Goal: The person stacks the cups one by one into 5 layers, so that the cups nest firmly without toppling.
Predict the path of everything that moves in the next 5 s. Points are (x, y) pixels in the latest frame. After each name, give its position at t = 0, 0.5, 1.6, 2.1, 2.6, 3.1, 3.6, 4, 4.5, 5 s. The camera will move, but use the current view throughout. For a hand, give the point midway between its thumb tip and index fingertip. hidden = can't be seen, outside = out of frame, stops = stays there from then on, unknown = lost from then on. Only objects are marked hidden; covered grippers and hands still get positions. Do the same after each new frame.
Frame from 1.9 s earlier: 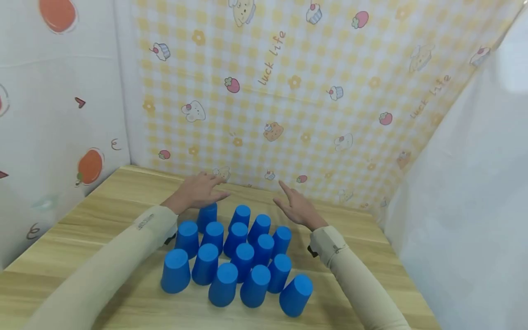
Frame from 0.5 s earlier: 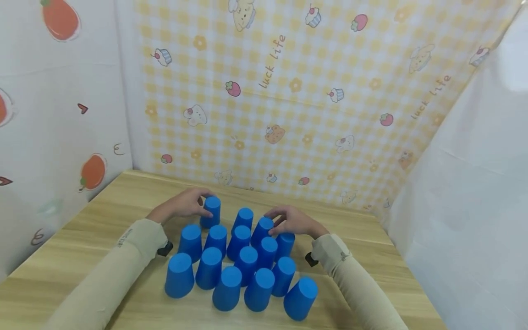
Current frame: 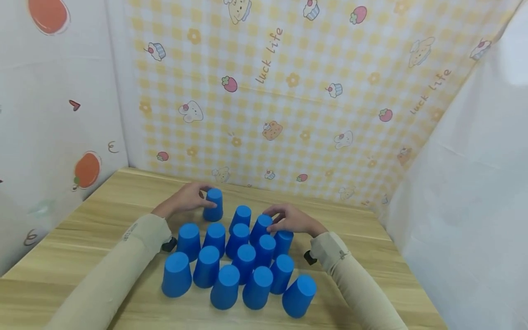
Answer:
blue plastic cup: (262, 227) (264, 223) (266, 209) (262, 201) (257, 199) (249, 199) (242, 198) stops
left hand: (212, 198) (213, 187) (218, 191) (210, 187) (216, 220) (217, 235) stops
right hand: (261, 223) (265, 217) (267, 199) (263, 192) (256, 192) (248, 194) (242, 193) stops

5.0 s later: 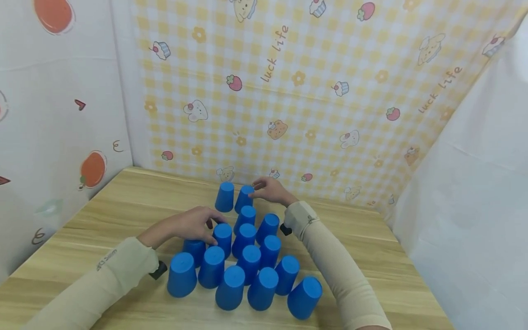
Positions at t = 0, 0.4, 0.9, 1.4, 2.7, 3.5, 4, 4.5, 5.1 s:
blue plastic cup: (222, 237) (223, 237) (219, 230) (213, 222) (203, 194) (206, 194) stops
blue plastic cup: (246, 217) (246, 217) (246, 217) (246, 217) (244, 219) (253, 212) (259, 206) (267, 199) (268, 201)
left hand: (220, 235) (220, 234) (218, 226) (212, 214) (199, 186) (204, 186) stops
right hand: (247, 191) (251, 187) (251, 195) (252, 206) (244, 217) (252, 207) (259, 198) (266, 194) (266, 196)

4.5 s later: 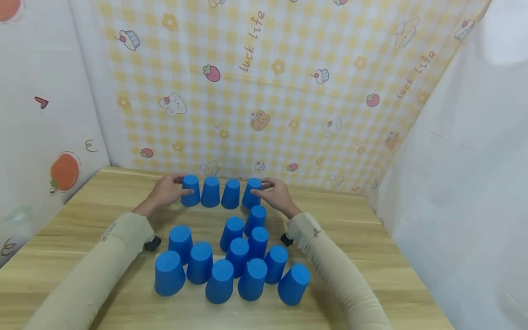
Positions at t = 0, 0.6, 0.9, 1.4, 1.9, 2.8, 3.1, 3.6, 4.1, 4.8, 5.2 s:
blue plastic cup: (255, 218) (255, 218) (255, 218) (255, 218) (255, 218) (255, 218) (255, 218) (255, 218) (254, 220) (258, 217) (265, 212)
blue plastic cup: (181, 243) (181, 243) (181, 243) (181, 243) (181, 243) (181, 243) (181, 243) (181, 243) (181, 241) (190, 231) (195, 227)
left hand: (187, 184) (188, 185) (189, 185) (190, 186) (182, 189) (188, 206) (191, 215) (187, 234) (183, 236) (191, 223) (195, 219)
right hand: (251, 187) (251, 189) (251, 189) (251, 190) (251, 190) (257, 196) (261, 202) (260, 209) (255, 216) (259, 212) (268, 203)

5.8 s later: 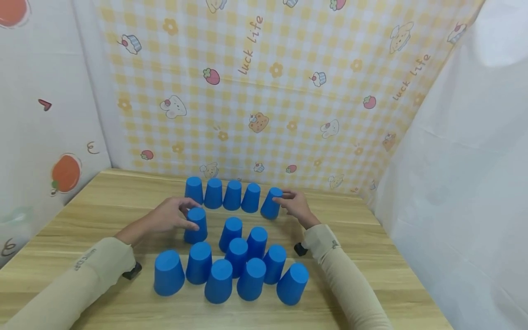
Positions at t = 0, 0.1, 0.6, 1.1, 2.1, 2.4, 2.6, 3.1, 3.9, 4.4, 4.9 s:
blue plastic cup: (196, 225) (196, 225) (196, 226) (196, 225) (197, 220) (198, 211) (199, 205) (200, 189) (202, 175) (204, 172) (204, 171)
left hand: (195, 219) (196, 218) (195, 220) (195, 221) (195, 217) (195, 206) (196, 200) (196, 182) (195, 169) (198, 165) (198, 164)
right hand: (273, 196) (272, 195) (270, 194) (270, 195) (275, 201) (277, 200) (275, 202) (270, 207) (260, 229) (257, 234) (255, 234)

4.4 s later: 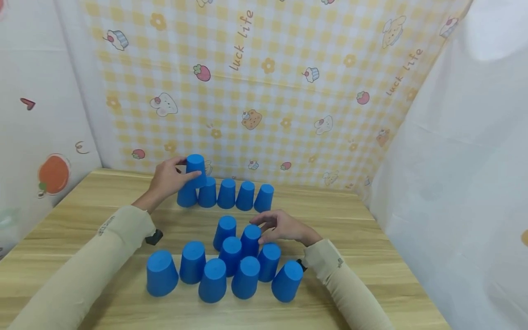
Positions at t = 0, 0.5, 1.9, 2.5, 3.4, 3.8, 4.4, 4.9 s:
blue plastic cup: (225, 232) (225, 232) (225, 232) (225, 232) (225, 231) (225, 230) (223, 217) (221, 197)
blue plastic cup: (250, 239) (251, 239) (250, 239) (250, 239) (249, 238) (249, 238) (249, 235) (251, 221)
left hand: (190, 164) (190, 163) (178, 182) (192, 205) (220, 224) (222, 225) (219, 208) (216, 189)
right hand: (251, 233) (249, 233) (248, 236) (248, 237) (248, 236) (248, 236) (249, 229) (252, 214)

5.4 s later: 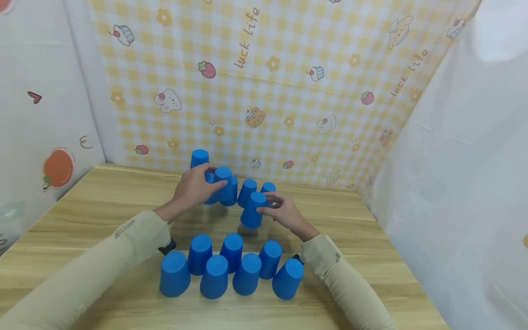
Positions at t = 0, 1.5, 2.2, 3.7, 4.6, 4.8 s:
blue plastic cup: (222, 183) (224, 171) (223, 170) stops
blue plastic cup: (254, 210) (247, 177) (244, 173) stops
left hand: (217, 175) (219, 163) (218, 162) (216, 161) (215, 168) (214, 173)
right hand: (256, 202) (247, 170) (244, 166) (241, 164) (252, 171) (252, 177)

